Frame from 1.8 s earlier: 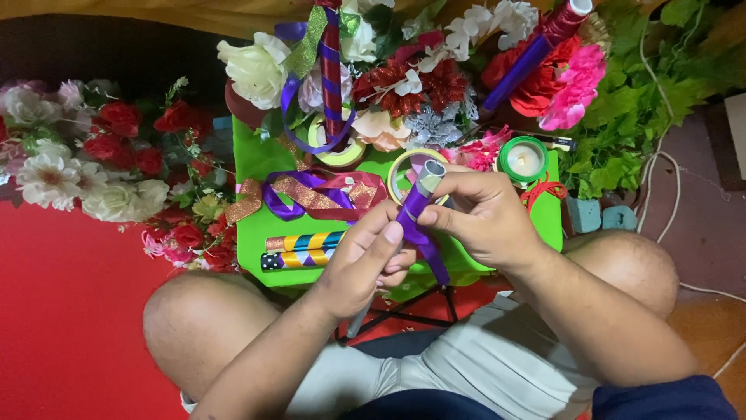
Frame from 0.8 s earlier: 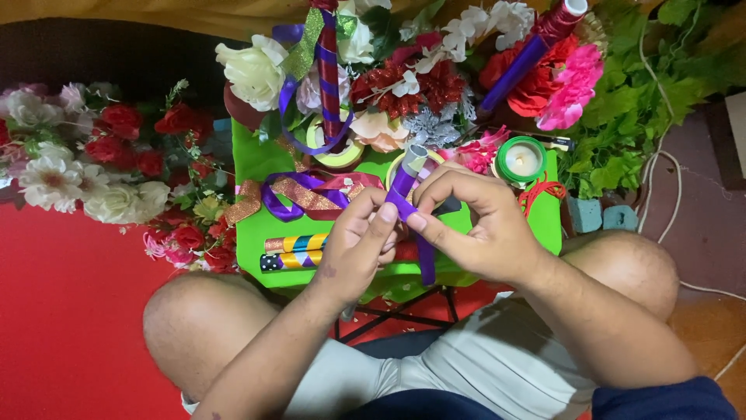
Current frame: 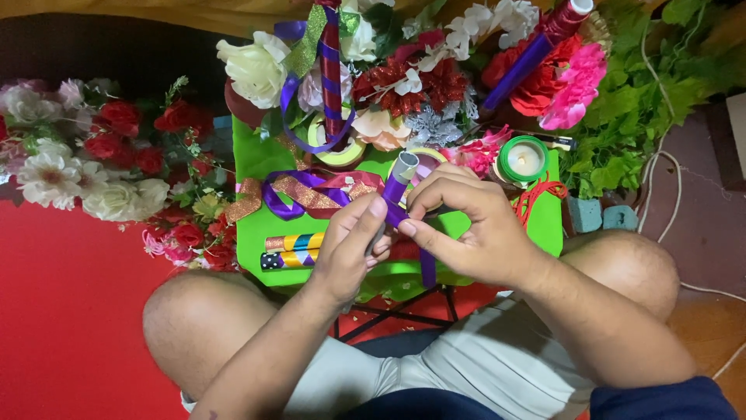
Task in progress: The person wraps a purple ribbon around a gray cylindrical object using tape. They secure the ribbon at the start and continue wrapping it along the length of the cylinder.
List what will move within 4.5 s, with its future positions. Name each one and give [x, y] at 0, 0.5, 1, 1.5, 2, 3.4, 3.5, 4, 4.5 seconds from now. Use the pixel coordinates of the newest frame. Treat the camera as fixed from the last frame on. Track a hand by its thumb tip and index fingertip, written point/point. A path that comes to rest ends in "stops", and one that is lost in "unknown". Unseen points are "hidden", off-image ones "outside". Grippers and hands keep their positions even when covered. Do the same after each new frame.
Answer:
gray tube: [386, 210] [393, 212] [398, 216] [400, 220] [397, 212] [396, 210] [398, 212] stops
purple ribbon: [395, 209] [398, 206] [406, 205] [407, 209] [414, 187] [410, 185] [412, 185] [425, 182] [418, 182]
left hand: [379, 201]/[395, 227] [384, 214]/[401, 217] [387, 218]/[414, 217] [395, 221]/[420, 228] [397, 221]/[409, 226] [394, 217]/[409, 225] [396, 221]/[413, 231] [403, 225]/[412, 219] [395, 223]/[419, 229]
right hand: [402, 221]/[412, 222] [412, 214]/[416, 212] [414, 213]/[420, 212] [406, 219]/[406, 218] [424, 197]/[423, 191] [420, 203]/[424, 201] [419, 204]/[423, 201] [418, 200]/[417, 200] [420, 206]/[421, 198]

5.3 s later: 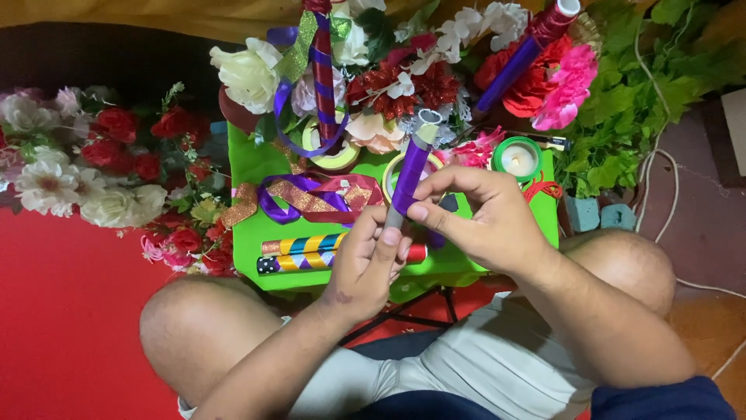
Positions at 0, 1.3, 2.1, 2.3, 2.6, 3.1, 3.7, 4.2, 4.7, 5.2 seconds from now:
gray tube: [396, 213] [392, 208] [405, 210] [400, 211] [401, 211] [399, 211] [404, 211] [397, 197] [399, 195] [408, 201]
purple ribbon: [408, 182] [404, 171] [421, 171] [414, 171] [414, 174] [412, 173] [415, 178] [411, 157] [412, 155] [425, 166]
left hand: [389, 226]/[408, 229] [386, 223]/[408, 223] [401, 230]/[419, 216] [394, 229]/[413, 218] [389, 228]/[418, 224] [385, 228]/[415, 225] [387, 230]/[420, 232] [389, 218]/[402, 215] [387, 217]/[406, 220] [389, 223]/[415, 217]
right hand: [414, 209]/[413, 195] [413, 206]/[413, 199] [415, 202]/[408, 199] [413, 206]/[407, 197] [408, 215]/[401, 202] [411, 209]/[407, 205] [409, 216]/[402, 211] [414, 199]/[414, 192] [414, 202]/[415, 195] [412, 205]/[403, 197]

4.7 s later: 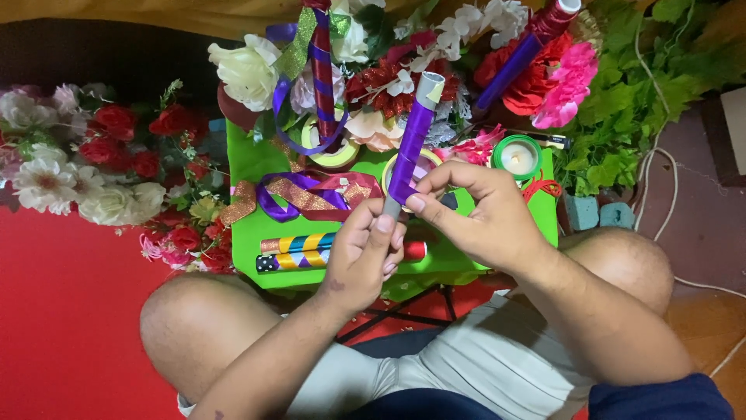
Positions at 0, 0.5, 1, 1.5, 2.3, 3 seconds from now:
purple ribbon: [410, 154] [423, 165] [410, 159] [412, 160] [410, 160] [419, 167]
right hand: [413, 201]/[414, 194] [411, 203]/[402, 196] [412, 204]/[409, 194] [412, 208]/[406, 196] [412, 205]/[419, 205] [404, 211]/[401, 204]

